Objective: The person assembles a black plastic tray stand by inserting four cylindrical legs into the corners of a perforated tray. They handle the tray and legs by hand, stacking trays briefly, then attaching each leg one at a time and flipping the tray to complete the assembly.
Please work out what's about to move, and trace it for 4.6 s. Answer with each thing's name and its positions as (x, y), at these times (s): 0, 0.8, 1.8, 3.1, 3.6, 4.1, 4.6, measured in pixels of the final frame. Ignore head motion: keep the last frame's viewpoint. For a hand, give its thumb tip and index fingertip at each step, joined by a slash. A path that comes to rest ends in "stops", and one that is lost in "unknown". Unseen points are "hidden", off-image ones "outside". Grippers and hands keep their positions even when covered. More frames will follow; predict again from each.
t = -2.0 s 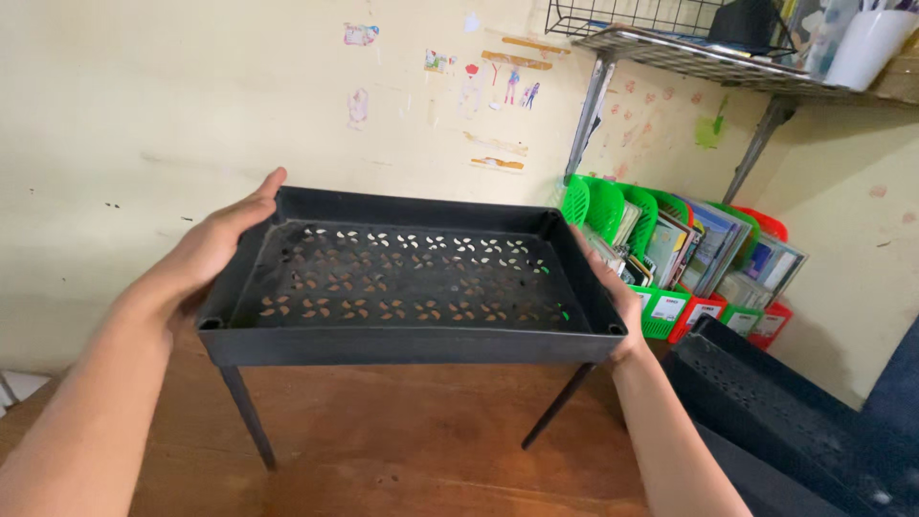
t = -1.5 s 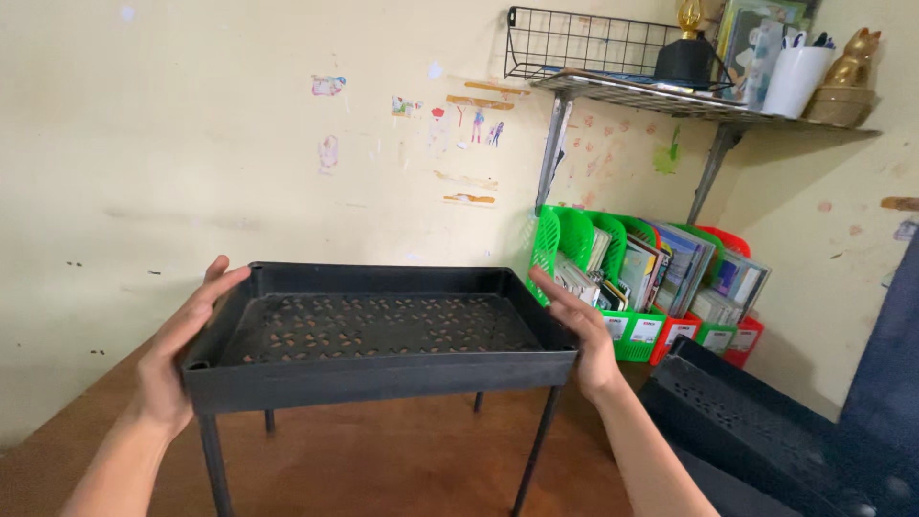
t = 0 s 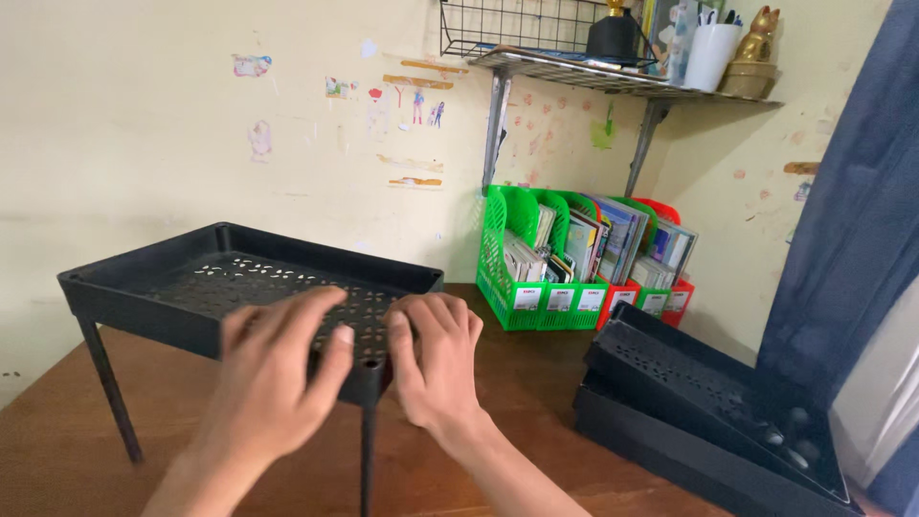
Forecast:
black perforated plastic tray: (251, 299) (292, 309) (300, 304) (321, 389) (302, 396) (258, 397) (249, 407)
black cylindrical leg: hidden hidden hidden (530, 408) (481, 407) (463, 406) (480, 405)
black cylindrical leg: (111, 391) hidden hidden (470, 486) (445, 493) (427, 471) (433, 498)
black cylindrical leg: hidden (369, 482) (404, 447) outside (95, 483) (86, 431) (56, 496)
black cylindrical leg: (368, 460) outside (209, 470) outside outside outside outside
left hand: (336, 336)/(332, 301) (274, 349)/(281, 340) (424, 358)/(382, 314) (190, 352)/(227, 333) (267, 357)/(281, 319) (379, 346)/(418, 313) (386, 346)/(408, 311)
right hand: (402, 324)/(397, 324) (381, 330)/(379, 327) (400, 387)/(397, 363) (463, 351)/(460, 313) (440, 347)/(425, 330) (430, 336)/(421, 351) (431, 352)/(428, 359)

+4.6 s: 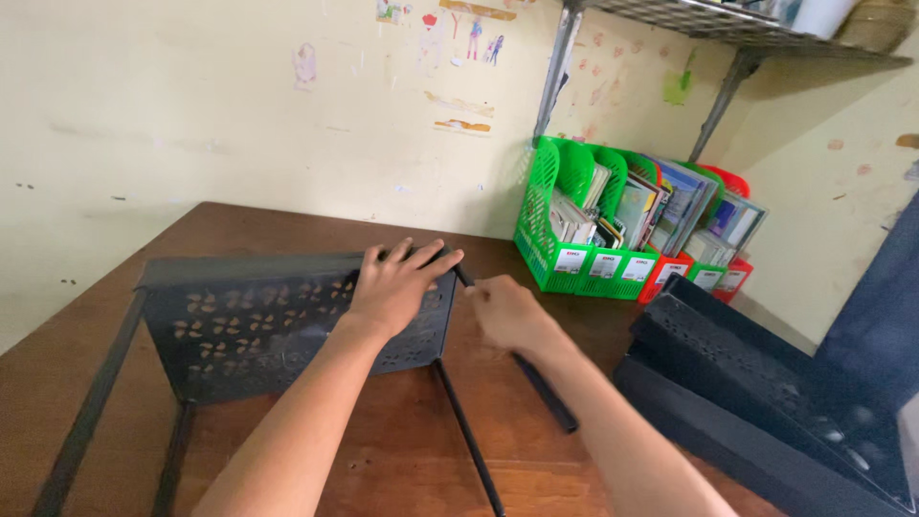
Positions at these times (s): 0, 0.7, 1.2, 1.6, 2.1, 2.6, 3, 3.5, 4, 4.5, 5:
black perforated plastic tray: (294, 325) (297, 326) (303, 320) (303, 320) (303, 320) (303, 320) (303, 320) (303, 320) (303, 320) (301, 315) (307, 310)
black cylindrical leg: (520, 356) (504, 356) (493, 358) (451, 376) (449, 375) (439, 377) (369, 397) (335, 419) (324, 421) stops
left hand: (430, 285)/(456, 252) (443, 293)/(448, 249) (426, 362)/(433, 342) (387, 378)/(392, 362) (383, 380)/(372, 368) (368, 366)/(355, 363) (309, 378)/(295, 399) (377, 405)/(362, 401) (434, 349)/(443, 302) (413, 310)/(414, 249) (415, 315)/(419, 252)
right hand: (475, 296)/(471, 303) (481, 321)/(475, 274) (486, 369)/(488, 346) (529, 384)/(520, 355) (533, 381)/(530, 370) (520, 388)/(521, 378) (448, 399)/(449, 386) (436, 398)/(448, 378) (439, 385)/(455, 385) (452, 364)/(441, 388) (438, 376)/(455, 386)

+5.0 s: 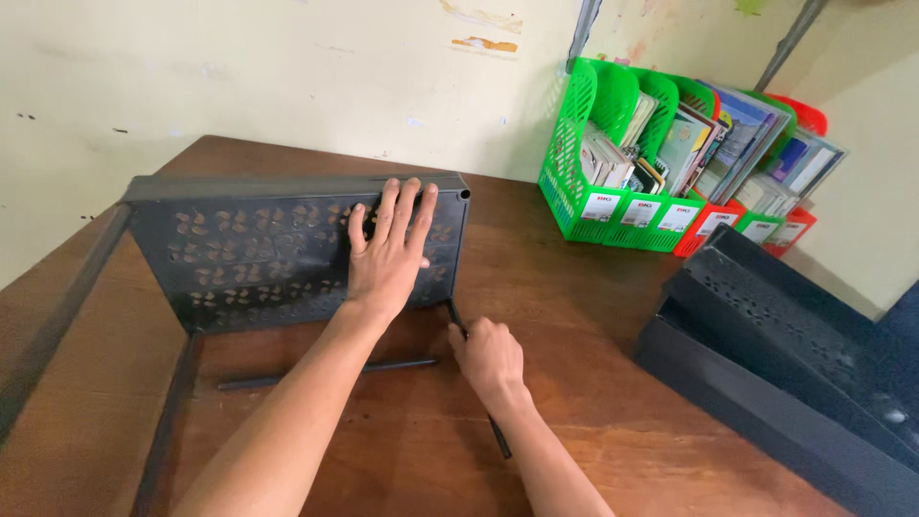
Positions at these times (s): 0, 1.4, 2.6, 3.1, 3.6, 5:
black perforated plastic tray: (302, 254) (303, 251) (306, 265) (306, 265) (306, 265) (348, 216)
black cylindrical leg: (327, 373) (327, 373) (380, 367) (423, 356) (373, 311) (373, 311)
black cylindrical leg: (480, 381) (483, 367) (381, 374) (426, 362) (419, 359) (419, 359)
black cylindrical leg: (60, 316) (60, 316) (60, 316) (60, 316) (60, 316) (348, 269)
left hand: (427, 262)/(431, 190) (422, 264)/(438, 220) (351, 386)/(352, 360) (365, 376)/(363, 348) (79, 396)/(106, 410) (286, 237)/(289, 190)
right hand: (451, 328)/(469, 338) (468, 349)/(458, 335) (454, 361)/(442, 341) (512, 347)/(499, 316) (380, 345)/(373, 340) (315, 246)/(331, 257)

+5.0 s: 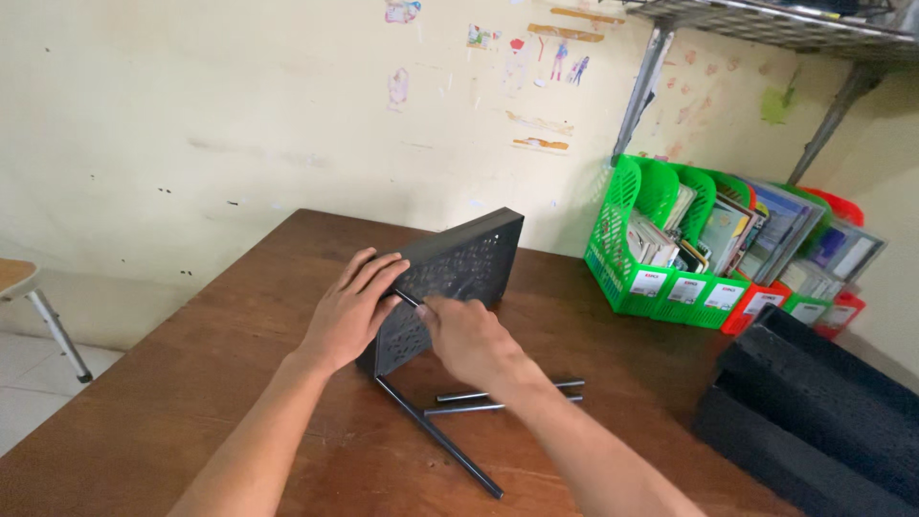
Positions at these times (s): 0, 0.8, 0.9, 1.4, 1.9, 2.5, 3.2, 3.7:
black perforated plastic tray: (445, 284) (447, 291) (450, 289) (438, 285) (438, 285) (438, 288) (421, 284) (416, 285)
black cylindrical leg: (452, 327) (475, 340) (477, 346) (510, 375) (504, 385) (519, 383) stops
black cylindrical leg: (438, 435) (438, 435) (438, 435) (438, 435) (438, 435) (435, 430) (431, 427) (457, 417)
left hand: (395, 300)/(401, 263) (393, 296)/(398, 262) (395, 298)/(401, 264) (469, 391)/(468, 355) (465, 405)/(455, 378) (385, 358)/(344, 328) (369, 354)/(346, 340) (360, 354)/(340, 340)
right hand: (424, 308)/(431, 317) (462, 331)/(451, 346) (470, 345)/(470, 331) (520, 382)/(501, 365) (519, 386)/(512, 376) (420, 433)/(426, 413) (404, 395)/(398, 429) (429, 423)/(430, 400)

